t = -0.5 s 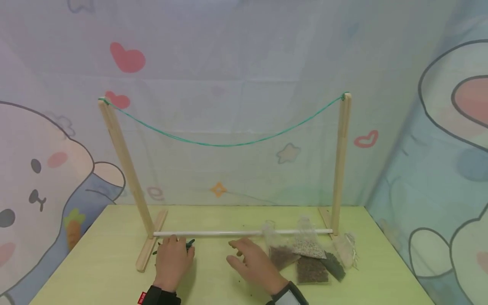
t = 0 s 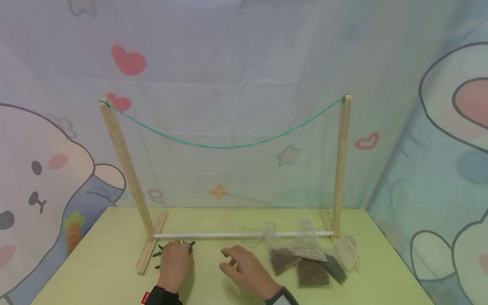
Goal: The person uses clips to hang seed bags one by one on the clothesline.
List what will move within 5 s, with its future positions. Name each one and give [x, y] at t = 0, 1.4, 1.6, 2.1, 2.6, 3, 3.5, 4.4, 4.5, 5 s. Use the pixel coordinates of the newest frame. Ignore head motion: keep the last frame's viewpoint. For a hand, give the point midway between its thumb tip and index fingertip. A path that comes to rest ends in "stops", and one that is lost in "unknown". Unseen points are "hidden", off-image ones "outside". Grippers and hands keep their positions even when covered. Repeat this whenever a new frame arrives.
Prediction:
dark green clip: [191, 247] [239, 241] [240, 241] [240, 245] [237, 250] [228, 247] [225, 247] [217, 228] [215, 221] [208, 181]
mesh bag of dark brown seeds: [281, 254] [281, 254] [281, 254] [281, 254] [281, 254] [281, 254] [274, 253] [271, 259] [267, 256] [245, 231]
left hand: [200, 245] [248, 246] [250, 248] [244, 236] [244, 240] [236, 236] [234, 237] [225, 219] [224, 213] [215, 178]
right hand: [228, 249] [247, 234] [246, 236] [245, 239] [244, 243] [270, 229] [281, 233] [275, 239] [273, 236] [259, 212]

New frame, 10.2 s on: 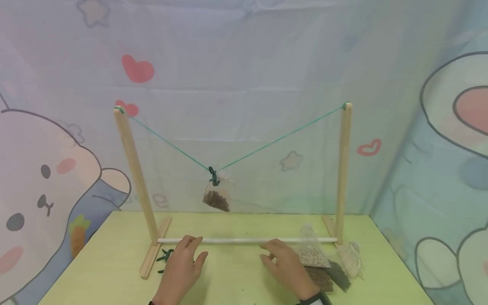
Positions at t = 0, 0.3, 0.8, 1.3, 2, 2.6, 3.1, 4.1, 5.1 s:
dark green clip: hidden hidden [191, 266] [199, 262] [213, 256] [235, 256] [238, 250] [229, 254] [226, 257]
left hand: [215, 238] [207, 241] [205, 255] [204, 262] [226, 243] [243, 249] [241, 238] [239, 243] [234, 243]
right hand: [264, 243] [247, 247] [234, 253] [235, 254] [240, 242] [243, 249] [244, 244] [288, 230] [313, 238]

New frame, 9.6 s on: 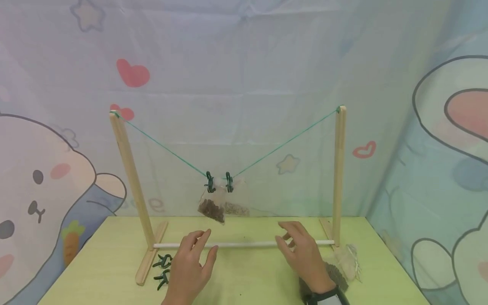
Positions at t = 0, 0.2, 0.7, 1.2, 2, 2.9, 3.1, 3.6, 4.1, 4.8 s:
dark green clip: [163, 279] [163, 279] [163, 279] [163, 279] [171, 275] [176, 274] [184, 266] [226, 265] [238, 267] [241, 257]
left hand: [224, 232] [225, 236] [211, 241] [187, 252] [180, 271] [187, 268] [195, 262] [231, 257] [245, 256] [245, 250]
right hand: [281, 224] [280, 230] [263, 241] [242, 245] [229, 255] [232, 254] [234, 249] [246, 243] [248, 250] [250, 245]

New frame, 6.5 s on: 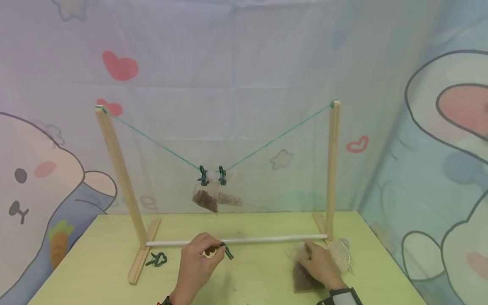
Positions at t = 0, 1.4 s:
dark green clip: [227, 251] [242, 205]
mesh bag of fine brown seeds: [304, 274] [293, 245]
left hand: [232, 240] [244, 199]
right hand: [305, 244] [293, 219]

